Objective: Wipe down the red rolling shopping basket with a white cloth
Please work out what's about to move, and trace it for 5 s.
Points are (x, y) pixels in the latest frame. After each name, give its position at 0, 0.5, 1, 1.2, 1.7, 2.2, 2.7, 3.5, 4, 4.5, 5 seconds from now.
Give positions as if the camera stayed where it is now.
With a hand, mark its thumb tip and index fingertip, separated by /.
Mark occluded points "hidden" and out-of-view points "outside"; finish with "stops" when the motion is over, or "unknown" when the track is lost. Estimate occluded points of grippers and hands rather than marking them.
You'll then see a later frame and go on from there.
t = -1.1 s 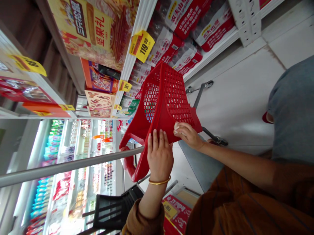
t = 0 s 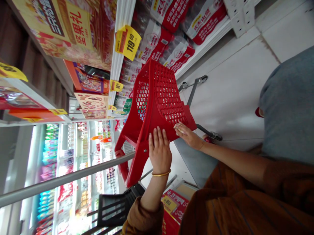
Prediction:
white cloth: (177, 128) (178, 129) (181, 127) (184, 126) (192, 124) (192, 122) hidden hidden hidden (180, 114) (182, 118)
red rolling shopping basket: (156, 111) (156, 112) (156, 111) (156, 111) (156, 113) (156, 112) (156, 116) (155, 115) (154, 118) (154, 116) (156, 114)
left hand: (168, 141)/(164, 129) (172, 137)/(171, 125) (173, 137)/(171, 126) (177, 137)/(176, 126) (181, 135)/(181, 125) (183, 135)/(181, 126) (184, 142)/(181, 133) (182, 127)/(179, 117) (184, 125)/(181, 116) (181, 126)/(178, 116) (171, 124)/(167, 113)
right hand: (179, 136)/(175, 130) (179, 136)/(176, 127) (181, 133)/(179, 126) (184, 132)/(182, 124) (190, 127)/(188, 118) (191, 126)/(189, 118) (190, 132)/(188, 123) (184, 113)/(183, 108) (188, 124)/(184, 119) (180, 114)/(177, 108) (183, 121)/(178, 115)

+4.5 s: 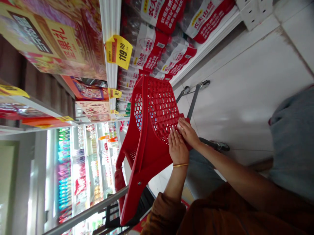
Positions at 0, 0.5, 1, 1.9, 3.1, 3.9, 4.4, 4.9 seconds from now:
white cloth: (180, 127) (181, 132) (181, 134) (177, 122) (170, 127) (172, 143) (161, 126) (167, 142)
left hand: (181, 141)/(177, 130) (169, 141)/(164, 129) (169, 142)/(166, 129) (171, 141)/(166, 130) (162, 145)/(159, 131) (158, 149)/(157, 135) stops
right hand: (179, 127)/(176, 120) (183, 134)/(177, 128) (181, 137)/(178, 130) (177, 123)/(174, 115) (168, 136)/(164, 125) (174, 149)/(167, 148) (162, 132)/(156, 131) (169, 149)/(162, 149)

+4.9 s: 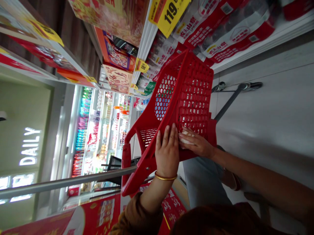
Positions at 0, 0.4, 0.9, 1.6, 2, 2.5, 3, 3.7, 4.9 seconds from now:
white cloth: (184, 138) (185, 120) (181, 130) (173, 120) (175, 132) (172, 137) (166, 123) (165, 127) (188, 95)
red rolling shopping basket: (175, 114) (173, 114) (172, 114) (168, 114) (168, 113) (169, 113) (167, 115) (165, 117) (171, 119)
left hand: (176, 142)/(178, 127) (169, 141)/(170, 125) (170, 142)/(170, 127) (165, 142)/(164, 125) (165, 142)/(164, 126) (166, 146)/(160, 128) (161, 148)/(156, 133) (161, 151)/(151, 137) (176, 110)/(170, 96)
right hand: (185, 146)/(178, 144) (182, 127)/(177, 123) (180, 136)/(173, 134) (171, 128)/(164, 120) (177, 138)/(168, 135) (175, 140)/(170, 136) (168, 133)/(158, 130) (167, 138)/(158, 134) (183, 104)/(177, 93)

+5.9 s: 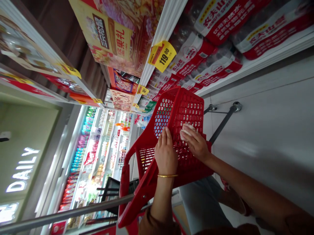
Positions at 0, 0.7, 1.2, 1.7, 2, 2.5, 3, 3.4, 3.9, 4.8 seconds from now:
white cloth: (187, 132) (181, 121) (182, 137) (191, 109) (186, 109) (185, 124) (192, 111) (188, 102) (183, 122) (192, 109)
red rolling shopping basket: (168, 142) (169, 144) (169, 145) (171, 144) (171, 143) (171, 142) (173, 142) (174, 138) stops
left hand: (168, 144)/(167, 128) (170, 134)/(170, 120) (172, 134)/(170, 120) (174, 123)/(174, 110) (174, 122)/(173, 110) (175, 119)/(175, 106) (179, 115)/(186, 103) (178, 113)/(186, 103) (179, 115)/(185, 110) (184, 122)/(186, 121)
right hand: (185, 139)/(181, 132) (180, 129)/(174, 121) (181, 145)/(174, 140) (185, 117)/(184, 106) (182, 115)/(178, 107) (185, 130)/(179, 124) (188, 116)/(191, 105) (186, 107)/(180, 99) (182, 130)/(176, 124) (189, 115)/(187, 107)

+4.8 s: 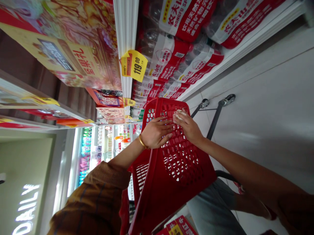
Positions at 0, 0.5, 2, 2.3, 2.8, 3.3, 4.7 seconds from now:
white cloth: (179, 117) (185, 132) (187, 148) (185, 123) (187, 148) (184, 149) (171, 125)
left hand: (172, 135)/(176, 132) (174, 139)/(178, 133) (173, 148)/(178, 140) (171, 157)/(178, 148) (169, 156)/(175, 150) (164, 157)/(172, 149) (163, 159)/(169, 145)
right hand: (178, 124)/(172, 116) (187, 138)/(181, 130) (188, 154)/(183, 150) (181, 130)/(179, 119) (188, 155)/(182, 150) (186, 155)/(184, 150) (172, 131)/(167, 123)

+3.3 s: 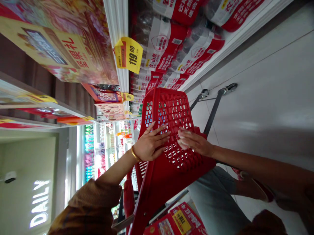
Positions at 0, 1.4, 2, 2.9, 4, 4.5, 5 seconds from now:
white cloth: (184, 140) (170, 116) (179, 145) (170, 128) (164, 128) (169, 144) (169, 157)
left hand: (165, 148)/(172, 140) (163, 150)/(169, 135) (163, 149)/(169, 141) (165, 155)/(163, 133) (163, 176)/(163, 151) (163, 187)/(160, 155) (167, 201)/(159, 165)
right hand: (186, 145)/(183, 140) (171, 122)/(166, 114) (181, 155)/(172, 153) (168, 137)/(160, 131) (163, 133)/(155, 126) (168, 154)/(158, 152) (170, 165)/(160, 165)

